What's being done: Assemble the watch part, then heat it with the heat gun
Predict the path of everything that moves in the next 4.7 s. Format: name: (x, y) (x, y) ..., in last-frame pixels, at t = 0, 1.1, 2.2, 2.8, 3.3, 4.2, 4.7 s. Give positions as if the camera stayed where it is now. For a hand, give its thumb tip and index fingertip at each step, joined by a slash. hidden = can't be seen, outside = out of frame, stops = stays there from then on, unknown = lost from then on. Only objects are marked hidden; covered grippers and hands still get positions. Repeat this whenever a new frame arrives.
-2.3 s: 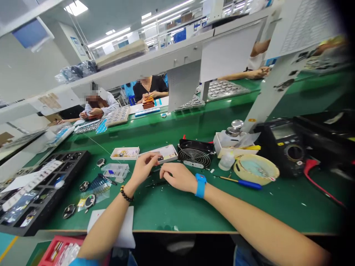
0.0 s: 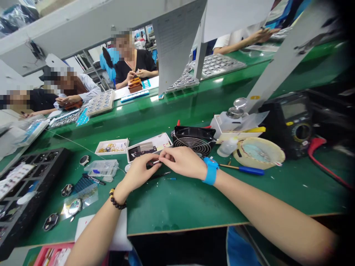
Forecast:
small silver-white watch battery: (158, 161) (154, 157) (153, 159) hidden hidden (155, 154) (155, 154)
left hand: (161, 165)/(163, 159) (160, 161)/(157, 150) (157, 167)/(157, 147) (160, 169)/(157, 169) (162, 165)/(159, 166) (157, 158)/(157, 156) (159, 159)/(157, 157)
right hand: (162, 160)/(162, 160) (160, 157)/(157, 154) (158, 163)/(154, 158) (157, 164)/(158, 163) (158, 160)/(160, 160) (161, 153)/(160, 151) (161, 156)/(159, 154)

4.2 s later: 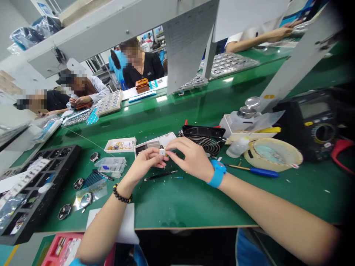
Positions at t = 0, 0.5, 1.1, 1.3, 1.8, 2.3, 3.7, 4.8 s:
right hand: (169, 152)/(167, 150) (169, 155)/(167, 152) (170, 154)/(169, 155) (170, 154)/(170, 155) (169, 155)/(168, 154) (169, 155)/(168, 154) (163, 183)/(167, 182) (165, 151)/(171, 161)

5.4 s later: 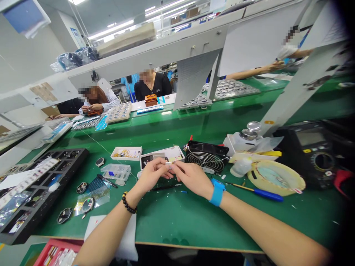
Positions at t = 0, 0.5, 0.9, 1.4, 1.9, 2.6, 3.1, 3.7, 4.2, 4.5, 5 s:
right hand: (171, 165)/(176, 175) (171, 166)/(175, 175) (171, 166)/(175, 175) (171, 166)/(175, 175) (171, 166)/(176, 175) (170, 165)/(172, 171) (173, 163)/(168, 163) stops

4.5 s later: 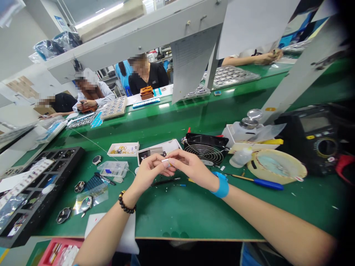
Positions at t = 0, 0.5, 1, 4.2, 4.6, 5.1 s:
small silver-white watch battery: (165, 163) (166, 163) (166, 164) (179, 162) (174, 163) (173, 163)
right hand: (169, 161)/(166, 160) (168, 161)/(165, 160) (169, 160)/(166, 159) (180, 160)/(175, 159) (176, 160)/(172, 158) (175, 160)/(171, 159)

